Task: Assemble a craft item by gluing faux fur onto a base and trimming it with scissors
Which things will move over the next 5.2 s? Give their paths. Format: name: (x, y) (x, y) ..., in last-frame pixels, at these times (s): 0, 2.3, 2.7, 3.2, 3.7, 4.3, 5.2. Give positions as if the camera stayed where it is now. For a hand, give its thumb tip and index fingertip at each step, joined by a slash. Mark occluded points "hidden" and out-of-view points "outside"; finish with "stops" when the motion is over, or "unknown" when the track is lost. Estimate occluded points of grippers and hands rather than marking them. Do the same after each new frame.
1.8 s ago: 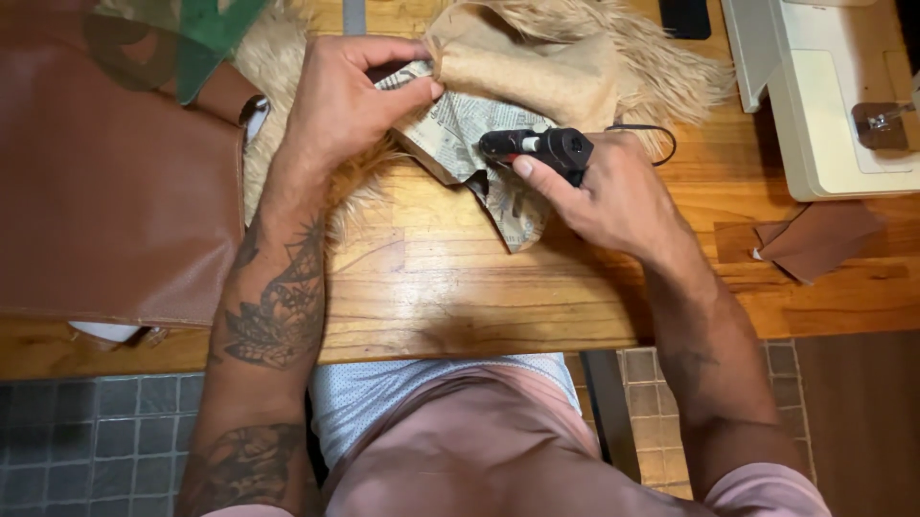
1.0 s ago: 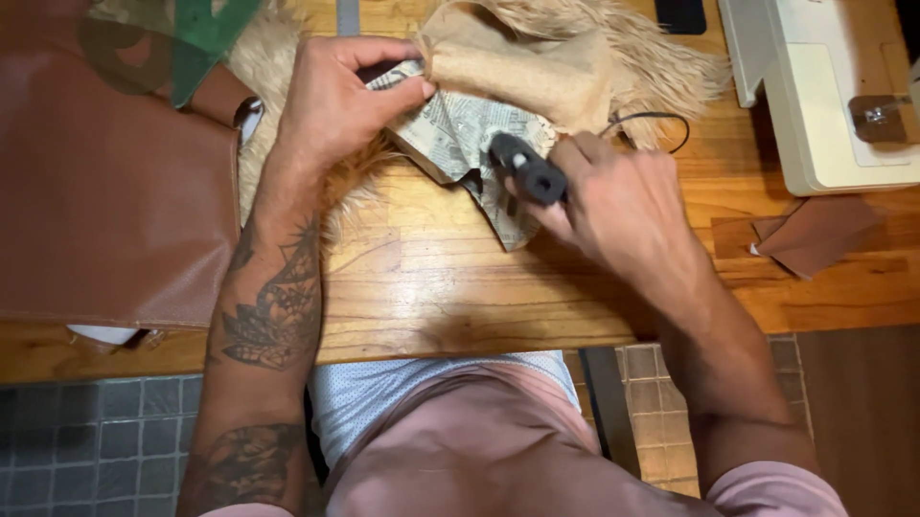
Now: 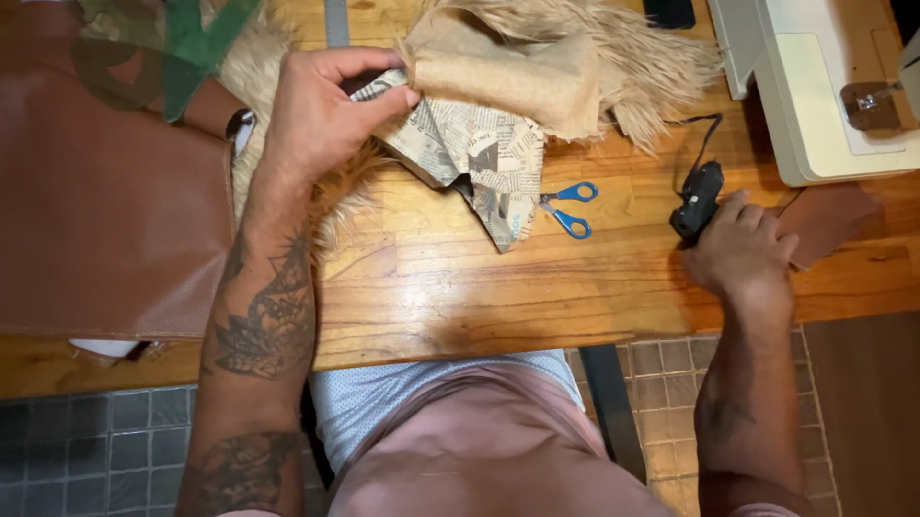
long beige faux fur piece: (529, 69) (653, 216) (475, 266) (462, 264) (429, 281) (419, 282) (440, 263)
newspaper-covered base: (466, 151) (461, 149) (385, 104) (381, 101) (364, 95) (371, 94) (373, 91)
left hand: (412, 95)/(404, 61) (413, 89)/(409, 52) (415, 87)/(410, 60) (401, 88)/(410, 58) stops
right hand: (679, 243)/(745, 191) outside/(734, 231) (452, 504)/(461, 506) (366, 442)/(346, 431) (447, 211)/(442, 91) (428, 280)/(417, 178) (478, 281)/(472, 195)

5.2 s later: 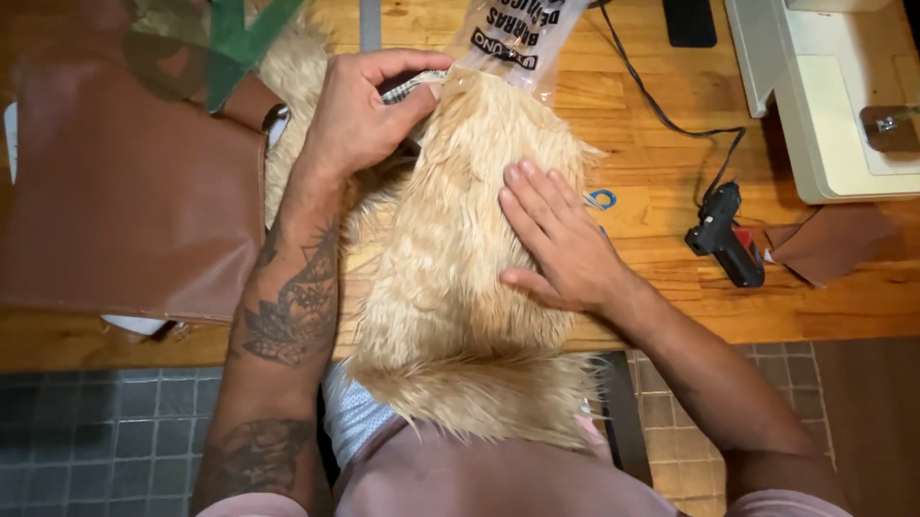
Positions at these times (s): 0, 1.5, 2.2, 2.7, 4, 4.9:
long beige faux fur piece: (467, 258) (486, 263) (489, 263) (491, 265) (488, 269) (483, 260)
left hand: (438, 85)/(449, 61) (502, 100)/(484, 105) (512, 171)/(513, 86) (512, 194)/(510, 98) (517, 197)/(512, 100) (516, 124)/(513, 101)
right hand: (502, 278)/(501, 194) (521, 164)/(519, 136) (549, 200)/(539, 141) (546, 219)/(560, 107) (537, 224)/(570, 95) (546, 130)/(555, 150)

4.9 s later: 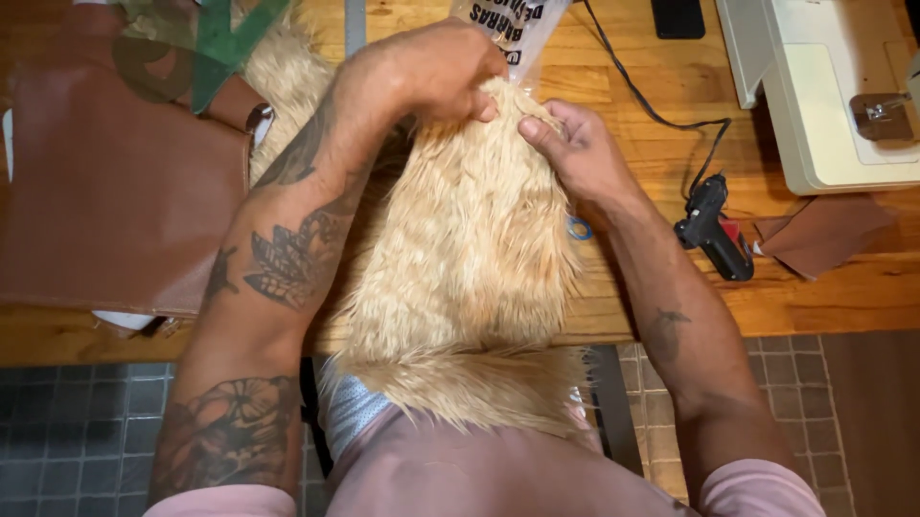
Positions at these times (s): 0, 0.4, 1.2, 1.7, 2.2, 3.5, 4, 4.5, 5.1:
black hot glue gun: (710, 225) (710, 225) (710, 225) (710, 225) (710, 225) (710, 225) (710, 225) (696, 213) (770, 187)
long beige faux fur piece: (463, 251) (466, 247) (467, 231) (486, 113) (467, 130) (537, 93) (534, 98) (529, 101) (526, 97)
newspaper-covered base: hidden hidden (394, 83) (496, 224) (500, 228) (494, 184) (491, 184) stops
left hand: (491, 115)/(489, 92) (469, 83)/(468, 79) (477, 382)/(483, 369) (546, 126)/(531, 103) (538, 178)/(535, 120) (507, 132)/(506, 111) (497, 147)/(493, 116) (506, 147)/(493, 112) (507, 140)/(494, 113)
right hand: (521, 120)/(532, 141) (527, 110)/(535, 136) (528, 124)/(515, 119) (650, 99)/(588, 106) (545, 124)/(555, 99) (553, 132)/(561, 103) (640, 177)/(652, 142) (707, 248)/(724, 234) (777, 242)/(821, 220)

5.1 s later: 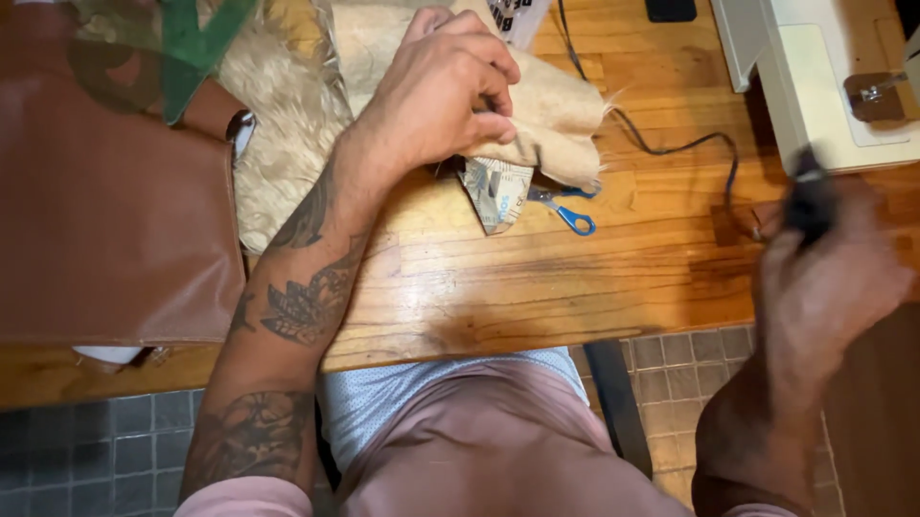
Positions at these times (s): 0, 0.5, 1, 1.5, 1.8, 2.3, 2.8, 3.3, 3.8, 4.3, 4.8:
black hot glue gun: (809, 198) (619, 241) (533, 198) (530, 198) (537, 208) (546, 231) (560, 237) (569, 216) (569, 216) (537, 233) (521, 247)
right hand: (790, 239)/(836, 217) (601, 256)/(597, 222) (533, 206)/(538, 222) (533, 201)/(546, 222) (537, 211)/(545, 220) (543, 236)/(551, 231) (552, 244)/(569, 251) (563, 222)/(577, 225) (563, 223)/(573, 222) (562, 232)/(575, 241) (558, 236)/(577, 242)

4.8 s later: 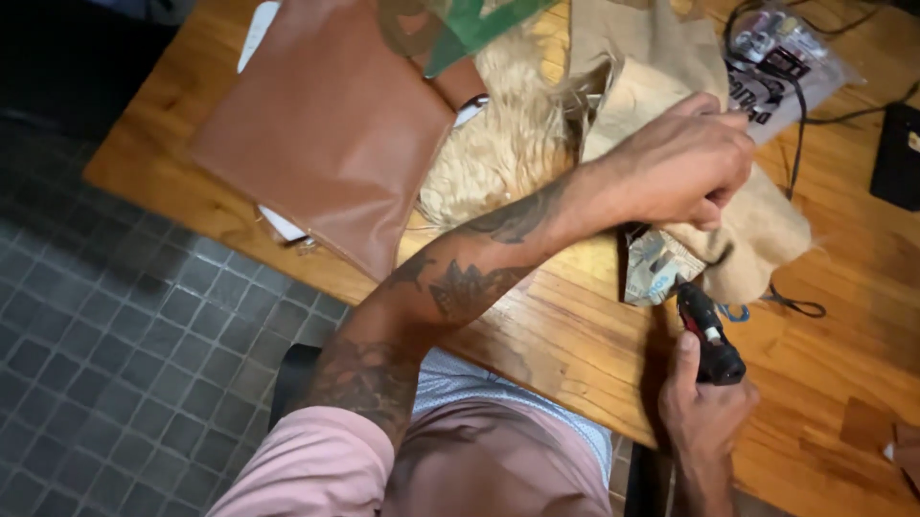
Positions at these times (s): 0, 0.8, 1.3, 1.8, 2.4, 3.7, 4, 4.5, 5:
black hot glue gun: (709, 336) (690, 326) (688, 344) (689, 344) (717, 334) (701, 324) (699, 329) (692, 339) (692, 344)
right hand: (689, 338)/(698, 353) (674, 336)/(680, 344) (673, 348)/(680, 353) (672, 349)/(682, 358) (694, 338)/(705, 357) (685, 332)/(690, 328) (685, 336)/(690, 347) (676, 345)/(680, 359) (675, 351)/(689, 381)

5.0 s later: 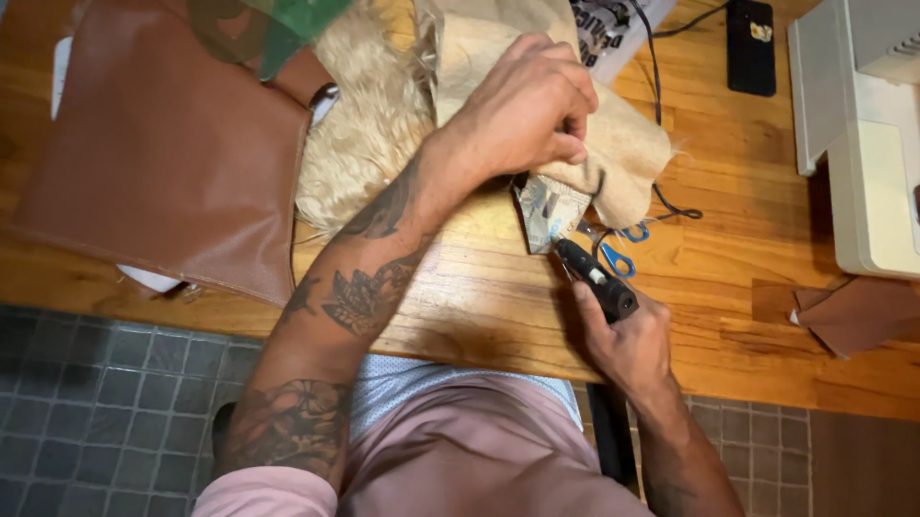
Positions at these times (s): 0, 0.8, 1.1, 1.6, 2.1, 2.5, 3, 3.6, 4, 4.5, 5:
black hot glue gun: (595, 279) (608, 266) (611, 267) (610, 266) (622, 251) (615, 247) (599, 241) (602, 244) (600, 251) (602, 266) (598, 274)
right hand: (581, 290)/(603, 314) (593, 276)/(608, 274) (595, 275)/(608, 277) (596, 274)/(617, 285) (606, 258)/(614, 262) (599, 256)/(609, 259) (584, 250)/(589, 249) (587, 256)/(592, 235) (584, 262)/(594, 251) (589, 275)/(595, 261) (584, 283)/(595, 281)

